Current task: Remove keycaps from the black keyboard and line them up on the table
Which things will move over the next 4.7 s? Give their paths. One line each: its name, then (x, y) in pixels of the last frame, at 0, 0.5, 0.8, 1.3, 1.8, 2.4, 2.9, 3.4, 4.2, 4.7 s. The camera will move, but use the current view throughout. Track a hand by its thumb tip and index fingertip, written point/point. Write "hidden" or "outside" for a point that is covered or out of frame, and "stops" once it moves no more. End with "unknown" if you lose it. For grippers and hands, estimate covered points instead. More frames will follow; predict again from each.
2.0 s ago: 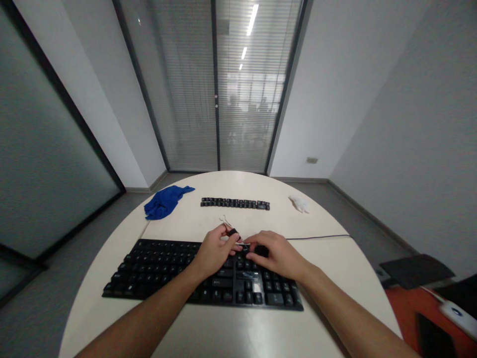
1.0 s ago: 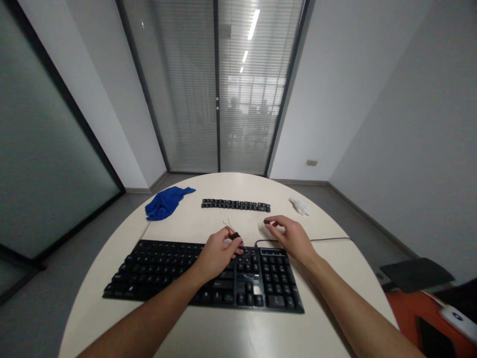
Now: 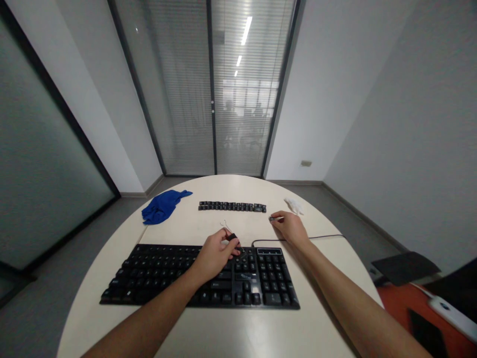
wire keycap puller: (231, 237) (232, 236) (233, 237) (233, 237) (238, 240) (245, 244) (238, 240) (229, 233) (231, 236) (233, 236)
black keycap: (271, 220) (270, 210) stops
black keycap: hidden hidden hidden hidden hidden hidden (256, 254) (249, 249) (272, 211) (276, 212)
left hand: (241, 239)/(235, 242) (243, 240)/(236, 242) (244, 240)/(237, 242) (242, 240)/(239, 242) (244, 244)/(245, 247) (250, 248)/(250, 252) (247, 243)/(242, 244) (238, 232)/(233, 237) (243, 234)/(236, 239) (245, 236)/(238, 241)
right hand: (273, 221)/(271, 218) (272, 214)/(271, 210) (270, 213)/(271, 209) (271, 213)/(271, 208) (265, 234)/(262, 229) (264, 259)/(258, 252) (257, 264)/(252, 254) (252, 251)/(245, 249) (273, 217)/(270, 214) (279, 215)/(275, 209)

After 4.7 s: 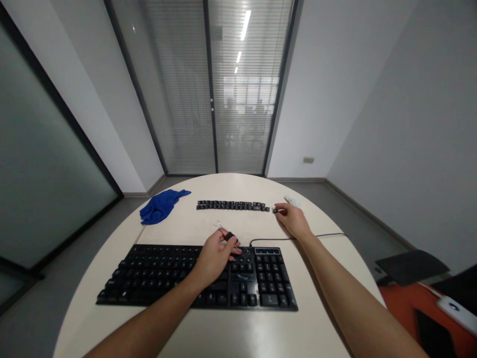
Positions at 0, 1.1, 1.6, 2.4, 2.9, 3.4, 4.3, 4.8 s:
black keyboard: (201, 275) (201, 275) (201, 275) (201, 275) (198, 276) (188, 279) stops
wire keycap puller: (229, 236) (231, 238) (232, 240) (241, 245) (245, 247) (247, 250) (236, 240) (227, 233)
left hand: (241, 236)/(234, 240) (239, 240)/(235, 242) (241, 241)/(236, 244) (246, 249)/(248, 250) (251, 250)/(251, 253) (251, 253)/(249, 258) (244, 243)/(241, 245) (238, 232)/(233, 236)
right hand: (278, 213)/(274, 207) (275, 212)/(275, 205) (275, 211)/(274, 208) (269, 220)/(271, 222) (266, 255)/(272, 254) (260, 255)/(264, 253) (251, 263)/(248, 258) (247, 256)/(243, 251)

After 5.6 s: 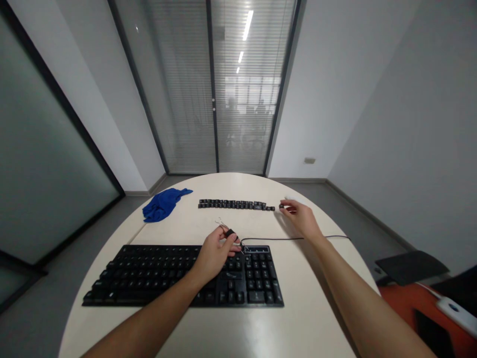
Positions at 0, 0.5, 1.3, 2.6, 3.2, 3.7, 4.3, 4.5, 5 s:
wire keycap puller: (229, 234) (231, 235) (232, 236) (238, 240) (243, 243) (231, 234) (231, 232) (233, 234) (234, 235)
black keycap: hidden hidden hidden hidden hidden (249, 250) (246, 245) (264, 220) (284, 212)
left hand: (239, 233)/(233, 238) (240, 236)/(235, 239) (242, 237)/(236, 241) (243, 242)/(245, 246) (249, 245)/(248, 250) (243, 232)/(236, 238) (243, 231)/(236, 236) (244, 232)/(237, 238) (245, 236)/(238, 240)
right hand: (281, 209)/(280, 204) (282, 212)/(279, 209) (281, 210)/(280, 209) (280, 208)/(279, 203) (259, 252)/(257, 250) (252, 259)/(251, 248) (246, 248)/(246, 244) (264, 220)/(262, 219) (285, 211)/(283, 211)

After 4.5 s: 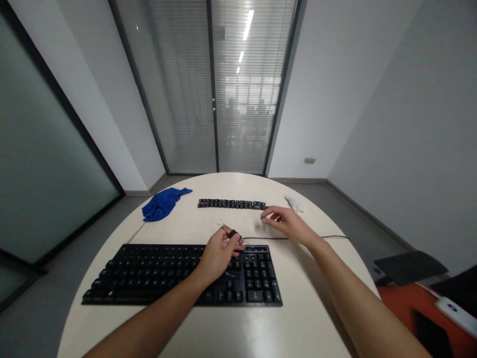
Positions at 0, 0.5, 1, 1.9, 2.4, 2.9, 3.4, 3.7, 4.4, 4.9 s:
wire keycap puller: (233, 234) (233, 235) (235, 237) (238, 239) (242, 240) (244, 242) (248, 246) (244, 244) (230, 232) (232, 234)
black keycap: (264, 220) (283, 212) stops
black keycap: hidden hidden hidden hidden hidden hidden hidden hidden (248, 249) (275, 208)
left hand: (244, 232)/(237, 238) (245, 235)/(237, 240) (246, 237)/(239, 242) (248, 242)/(245, 244) (249, 245)/(250, 246) (250, 246)/(253, 248) (253, 249)/(253, 255) (251, 246)/(250, 251) (242, 230)/(236, 235) (245, 233)/(238, 239)
right hand: (264, 220)/(262, 218) (285, 211)/(283, 211) (285, 211)/(285, 207) (283, 211)/(282, 206) (281, 209)/(282, 209) (270, 260)/(261, 252) (265, 261)/(256, 253) (262, 263)/(255, 255) (250, 255)/(246, 249) (275, 208)/(274, 206)

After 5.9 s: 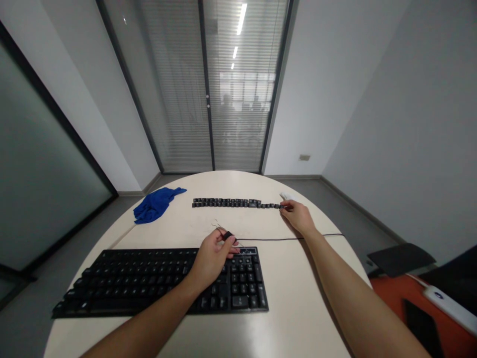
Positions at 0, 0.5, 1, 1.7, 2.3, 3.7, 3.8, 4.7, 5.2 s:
wire keycap puller: (227, 236) (227, 235) (226, 234) (227, 235) (227, 235) (249, 253) (248, 251) (234, 238) (228, 235)
left hand: (240, 234)/(232, 240) (239, 235)/(233, 239) (238, 234)/(234, 239) (237, 235)/(233, 239) (237, 235)/(233, 239) (255, 255)/(258, 258) (255, 253)/(257, 257) (240, 238)/(240, 239) (237, 235)/(234, 237)
right hand: (282, 209)/(281, 205) (282, 209)/(281, 203) (272, 224)/(279, 203) (266, 237)/(275, 233) (270, 241)/(275, 247) (263, 269)/(259, 259) (263, 269)/(258, 259) (247, 257)/(247, 250) (247, 254)/(241, 246)

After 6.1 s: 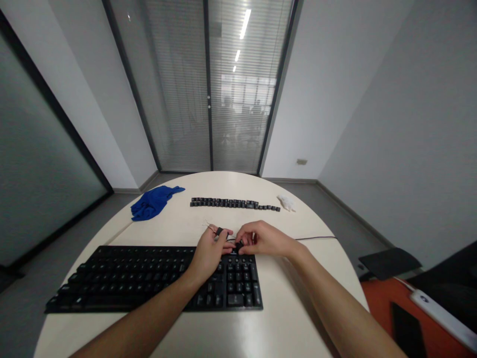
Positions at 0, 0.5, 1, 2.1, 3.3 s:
wire keycap puller: (220, 232) (219, 231) (222, 232) (225, 235) (179, 211)
black keycap: (239, 246) (240, 246) (272, 211) (283, 209) (272, 209)
left hand: (227, 230)/(228, 232) (227, 229)/(227, 232) (233, 230)/(228, 235) (236, 233)/(232, 237) (188, 206)/(187, 211)
right hand: (241, 254)/(238, 245) (243, 251)/(238, 245) (271, 214)/(271, 210) (281, 211)/(283, 207) (198, 297)/(193, 253)

